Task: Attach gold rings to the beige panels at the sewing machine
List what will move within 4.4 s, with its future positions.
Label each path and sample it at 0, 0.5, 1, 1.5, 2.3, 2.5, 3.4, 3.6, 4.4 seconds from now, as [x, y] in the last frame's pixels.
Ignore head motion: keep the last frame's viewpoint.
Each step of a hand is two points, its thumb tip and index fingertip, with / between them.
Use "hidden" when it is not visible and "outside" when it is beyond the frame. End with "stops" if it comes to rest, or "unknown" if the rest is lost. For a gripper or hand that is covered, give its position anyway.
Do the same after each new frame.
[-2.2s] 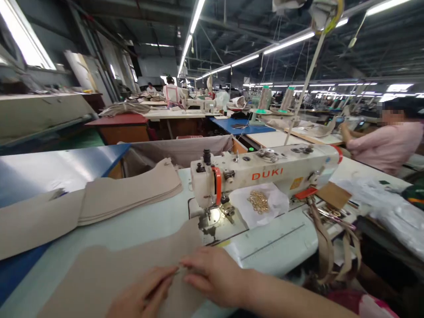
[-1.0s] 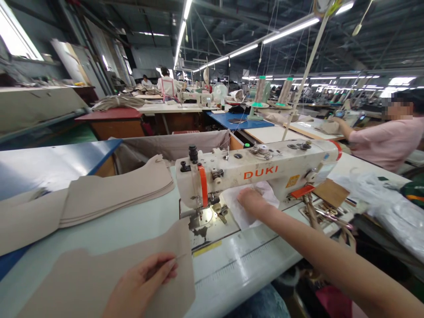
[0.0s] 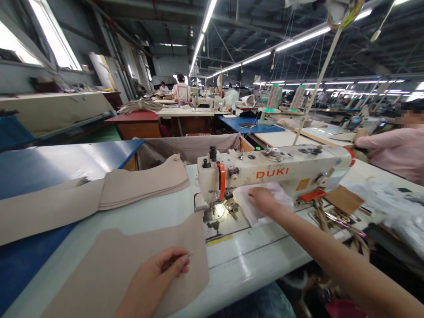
small beige strap tab: [192, 253] [209, 252] [206, 252] [201, 253] [196, 274] [195, 278] [189, 287] [191, 286] [200, 271]
gold ring: hidden [226, 247] [215, 249] [210, 252] [202, 273] [201, 276] [194, 282] [195, 282] [197, 273]
left hand: [188, 257]/[190, 260] [200, 257]/[209, 259] [195, 260]/[205, 259] [190, 259]/[201, 257] [193, 275]/[195, 276] [191, 279]/[193, 280] [201, 284]/[193, 286] [199, 284]/[192, 285] [201, 275]/[191, 278]
right hand: [247, 197]/[248, 197] [227, 249]/[228, 244] [217, 250]/[219, 254] [206, 258]/[207, 250] [202, 272]/[203, 265] [200, 276]/[205, 270] [191, 283]/[200, 276] [193, 283]/[196, 282] [205, 269]/[207, 279]

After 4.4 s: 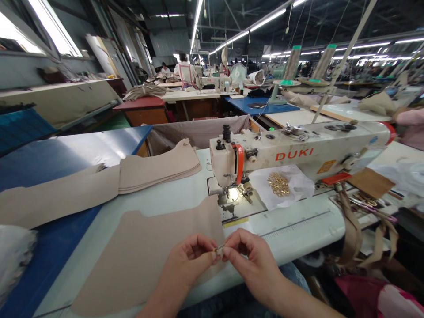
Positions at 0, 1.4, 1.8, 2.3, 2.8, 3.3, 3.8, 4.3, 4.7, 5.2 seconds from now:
beige fabric panel: [150, 254] [150, 254] [155, 258] [156, 259] [157, 257] [158, 254] stops
small beige strap tab: [219, 251] [228, 233] [219, 213] [217, 207] [220, 208] stops
left hand: [220, 255]/[211, 257] [213, 226]/[215, 219] [215, 222]/[215, 203] [216, 210]/[218, 215] [215, 210]/[219, 214] [217, 209]/[220, 213] stops
right hand: [223, 249]/[226, 258] [233, 238]/[233, 241] [224, 217]/[222, 219] [219, 211]/[219, 216] [230, 215]/[227, 219] [228, 234]/[225, 229] [222, 224]/[222, 222] [222, 224]/[222, 223] [223, 224]/[224, 228] [222, 224]/[224, 227]

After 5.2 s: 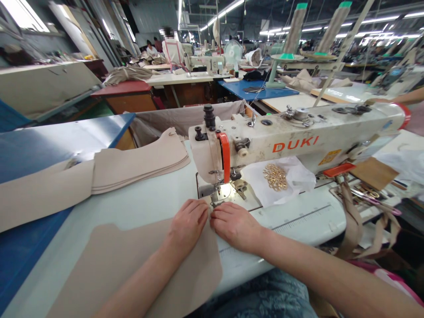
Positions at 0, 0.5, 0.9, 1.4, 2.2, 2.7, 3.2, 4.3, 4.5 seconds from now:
beige fabric panel: [136, 263] [134, 267] [150, 247] [158, 232] [156, 240] [157, 237] [157, 236] [136, 277] [111, 209]
small beige strap tab: [209, 208] [208, 208] [218, 197] [219, 190] [217, 192] [217, 192] [217, 191] [202, 215] hidden
left hand: [208, 209]/[211, 212] [206, 212]/[212, 211] [216, 203]/[220, 202] [217, 192]/[221, 194] [213, 198]/[219, 193] [212, 200]/[220, 195] [214, 197]/[221, 194] [161, 311]/[177, 279] [52, 279]/[70, 237]
right hand: [211, 225]/[214, 228] [211, 224]/[212, 223] [220, 215]/[221, 213] [222, 203]/[222, 203] [222, 206]/[222, 205] [221, 204]/[223, 205] [222, 203]/[223, 204] [210, 237]/[204, 234] [212, 235]/[203, 230]

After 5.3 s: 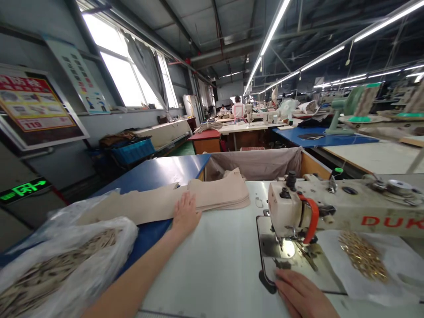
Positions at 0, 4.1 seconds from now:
left hand: [199, 210]/[193, 195] [276, 292]/[268, 287]
right hand: [288, 290]/[276, 283] [336, 244]/[336, 237]

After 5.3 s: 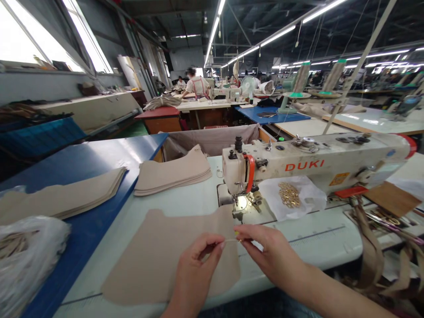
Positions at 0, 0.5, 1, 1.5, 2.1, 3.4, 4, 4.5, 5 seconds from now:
small beige strap tab: [229, 240] [230, 256] [225, 256] [225, 261] [230, 278] [226, 265] [230, 258] [232, 255] [238, 223]
gold ring: [237, 235] [236, 257] [231, 254] [229, 261] [233, 277] [223, 267] [227, 258] [229, 256] hidden
left hand: [224, 244]/[226, 246] [229, 256]/[227, 256] [224, 258]/[221, 259] [224, 263]/[221, 261] [229, 280]/[228, 278] [223, 273]/[219, 273] [230, 262]/[225, 262] [230, 257]/[226, 258] [224, 223]/[226, 208]
right hand: [243, 243]/[230, 233] [235, 264]/[239, 259] [227, 262]/[237, 252] [229, 265]/[231, 258] [235, 285]/[236, 271] [230, 268]/[232, 276] [233, 261]/[236, 264] [237, 256]/[236, 263] [237, 225]/[241, 226]

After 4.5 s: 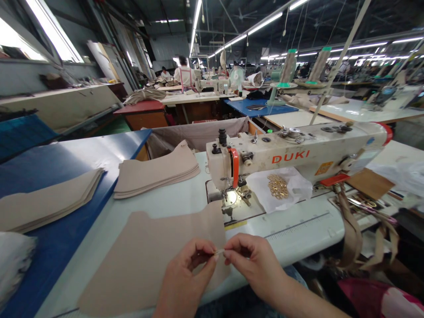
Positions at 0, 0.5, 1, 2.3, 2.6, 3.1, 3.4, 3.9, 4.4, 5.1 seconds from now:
small beige strap tab: [220, 254] [227, 220] [219, 211] [219, 214] stops
left hand: [218, 256]/[213, 257] [212, 221]/[215, 205] [214, 220]/[218, 216] [218, 215]/[221, 217] stops
right hand: [225, 254]/[224, 261] [226, 221]/[230, 222] [222, 216]/[222, 220] [227, 246]/[227, 245] [228, 300]/[219, 263] [226, 258]/[223, 250] [224, 262]/[221, 251] [225, 262]/[221, 251] [225, 262]/[221, 253] [221, 230]/[219, 226]

